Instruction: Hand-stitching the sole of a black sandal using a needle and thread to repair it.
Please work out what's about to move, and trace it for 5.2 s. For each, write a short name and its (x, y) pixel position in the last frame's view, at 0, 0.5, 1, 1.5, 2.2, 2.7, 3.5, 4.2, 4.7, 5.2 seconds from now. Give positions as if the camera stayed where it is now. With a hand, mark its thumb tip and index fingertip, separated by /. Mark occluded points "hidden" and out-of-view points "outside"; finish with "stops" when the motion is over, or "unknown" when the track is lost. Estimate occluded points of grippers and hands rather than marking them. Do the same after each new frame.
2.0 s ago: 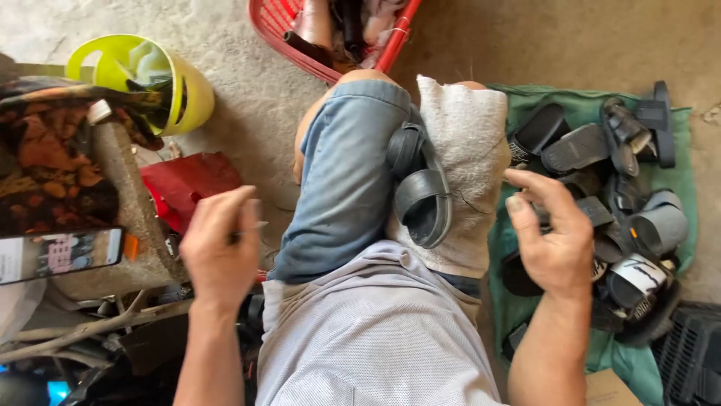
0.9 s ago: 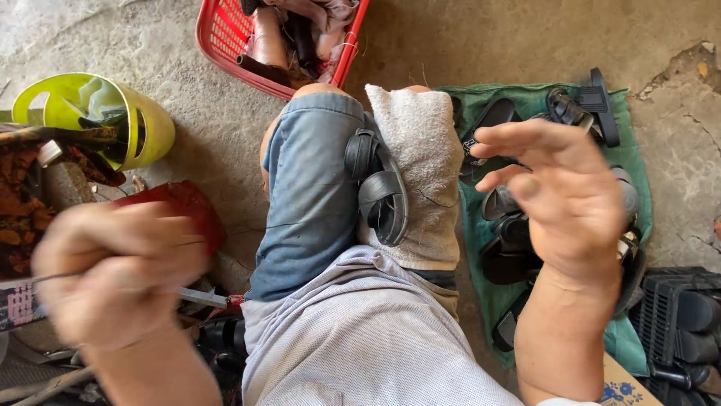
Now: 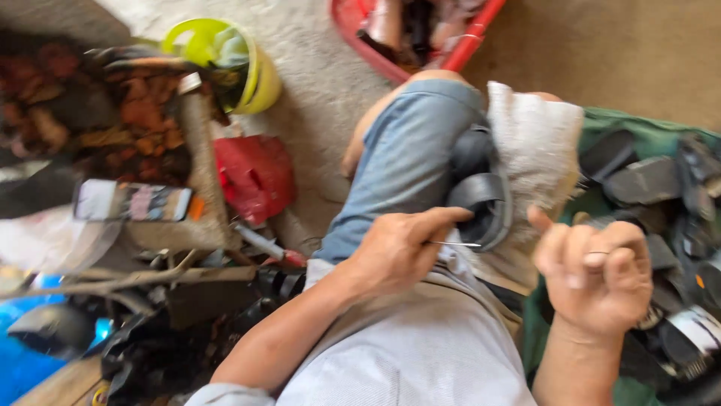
black two-strap sandal: (480, 188) (488, 192) (478, 185) (488, 188) (492, 188) (504, 191) (518, 189) (530, 185) stops
stitching awl needle: (442, 242) (497, 261) (475, 255) (490, 256) (507, 251) (430, 173) (500, 216) (532, 223) (518, 204) (520, 204)
left hand: (442, 236)/(467, 212) (475, 254)/(508, 236) (457, 253)/(493, 223) (474, 256)/(509, 224) (495, 246)/(493, 241) (415, 198)/(430, 170) (486, 228)/(531, 207) (504, 241)/(549, 219) (508, 226)/(540, 197) (513, 218)/(537, 189)
right hand: (620, 253)/(596, 266) (626, 245)/(626, 238) (528, 211)/(530, 220) (496, 254)/(529, 240) (515, 250)/(517, 247) (545, 246)/(528, 270) (552, 249)/(534, 272) (553, 240)/(554, 275) (549, 242)/(547, 269) (550, 242)/(542, 266)

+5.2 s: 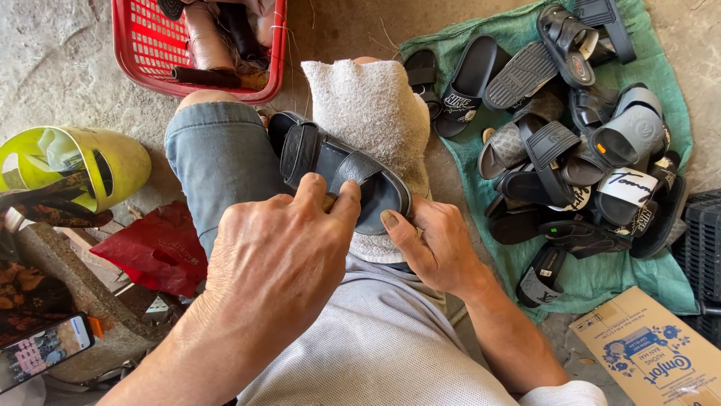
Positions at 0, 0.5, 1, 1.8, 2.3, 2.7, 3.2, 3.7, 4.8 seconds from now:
black two-strap sandal: (338, 169) (340, 168) (320, 180) (321, 177) (318, 177) (314, 183) (301, 193) (306, 192) (317, 183)
stitching awl needle: (331, 201) (336, 214) (302, 201) (321, 185) (315, 201) (310, 214) (281, 209) (280, 216) (308, 197)
left hand: (328, 219)/(343, 176) (338, 237)/(356, 188) (275, 223)/(298, 199) (294, 201)/(325, 183) (296, 203)/(323, 186) (305, 209)/(325, 190) (275, 218)/(280, 212) (284, 219)/(258, 239) (278, 206)/(308, 190)
right hand: (388, 217)/(405, 236) (382, 205)/(394, 215) (340, 220)/(345, 200) (350, 208)/(349, 186) (346, 212)/(349, 188) (332, 219)/(341, 201) (281, 253)/(324, 203) (321, 234)/(330, 208) (337, 224)/(342, 197)

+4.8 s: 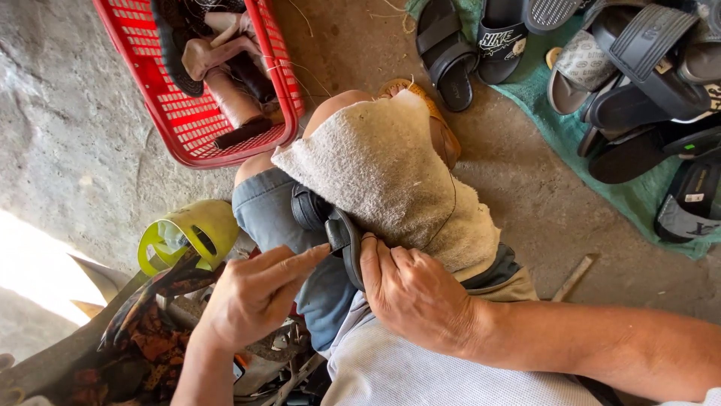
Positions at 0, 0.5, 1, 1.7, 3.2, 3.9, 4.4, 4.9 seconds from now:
black two-strap sandal: (336, 231) (336, 222) (328, 247) (324, 250) (326, 244) (329, 208) (308, 246) (336, 224)
stitching awl needle: (329, 251) (338, 238) (321, 255) (322, 258) (331, 252) hidden hidden (287, 286)
thin dark thread: (452, 203) (452, 203) (452, 216) (452, 235) hidden hidden hidden hidden
left hand: (306, 269)/(325, 247) (326, 257)/(342, 239) (320, 271)/(319, 271) (320, 268)/(318, 275) (328, 258)/(322, 269) (338, 200)/(335, 207) unknown
right hand: (368, 265)/(365, 236) (356, 259)/(365, 230) (419, 193)/(414, 186) (411, 218)/(409, 228) (372, 246)/(362, 242) (372, 239)/(350, 225) (351, 282)/(374, 270) (373, 217)/(355, 201)

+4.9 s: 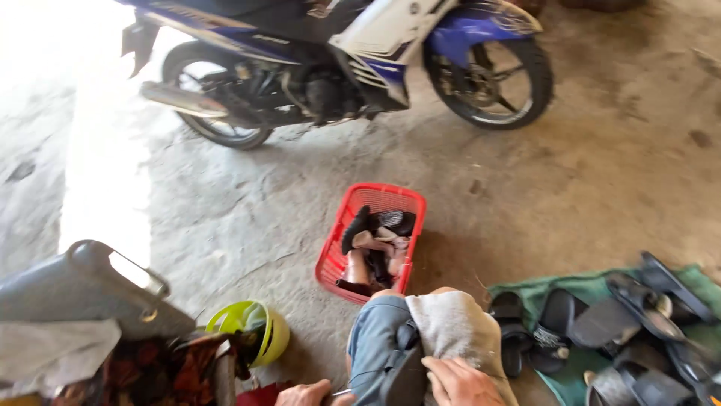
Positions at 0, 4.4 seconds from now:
black two-strap sandal: (403, 367) (421, 351)
right hand: (434, 377)/(426, 357) (451, 377)/(453, 345)

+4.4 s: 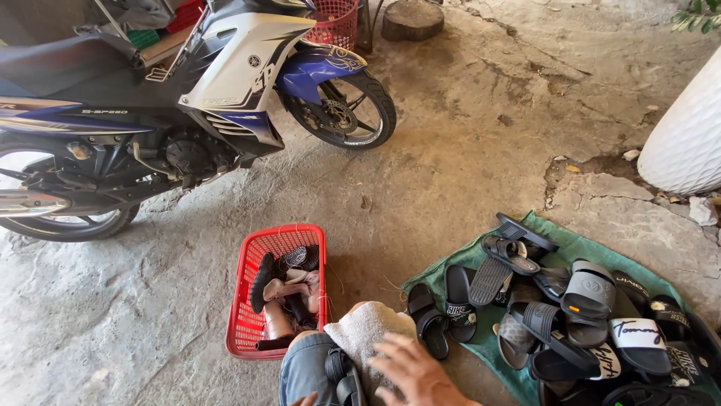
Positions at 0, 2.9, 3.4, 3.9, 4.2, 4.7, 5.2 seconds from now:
black two-strap sandal: (344, 380) hidden hidden (363, 378) (370, 367) (362, 360) (348, 358)
stitching awl needle: hidden hidden (306, 404) (313, 403) (313, 400) (368, 401) (366, 385)

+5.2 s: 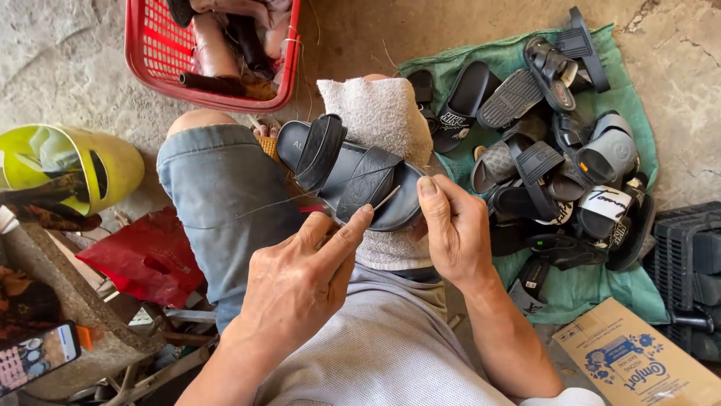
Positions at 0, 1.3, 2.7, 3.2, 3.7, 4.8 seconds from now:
black two-strap sandal: (351, 175) (350, 170) (346, 183) (337, 190) (335, 192) (324, 202)
stitching awl needle: (366, 214) (374, 198) (351, 183) (330, 195) (330, 198) (239, 242)
left hand: (352, 242)/(367, 210) (356, 229)/(374, 194) (321, 196)/(351, 178) (325, 201)/(316, 204) (334, 206)/(313, 214) (266, 236)/(262, 252)
right hand: (425, 183)/(441, 220) (397, 203)/(404, 205) (349, 228)/(365, 194) (386, 191)/(380, 182) (372, 205)/(354, 185) (433, 267)/(421, 286)

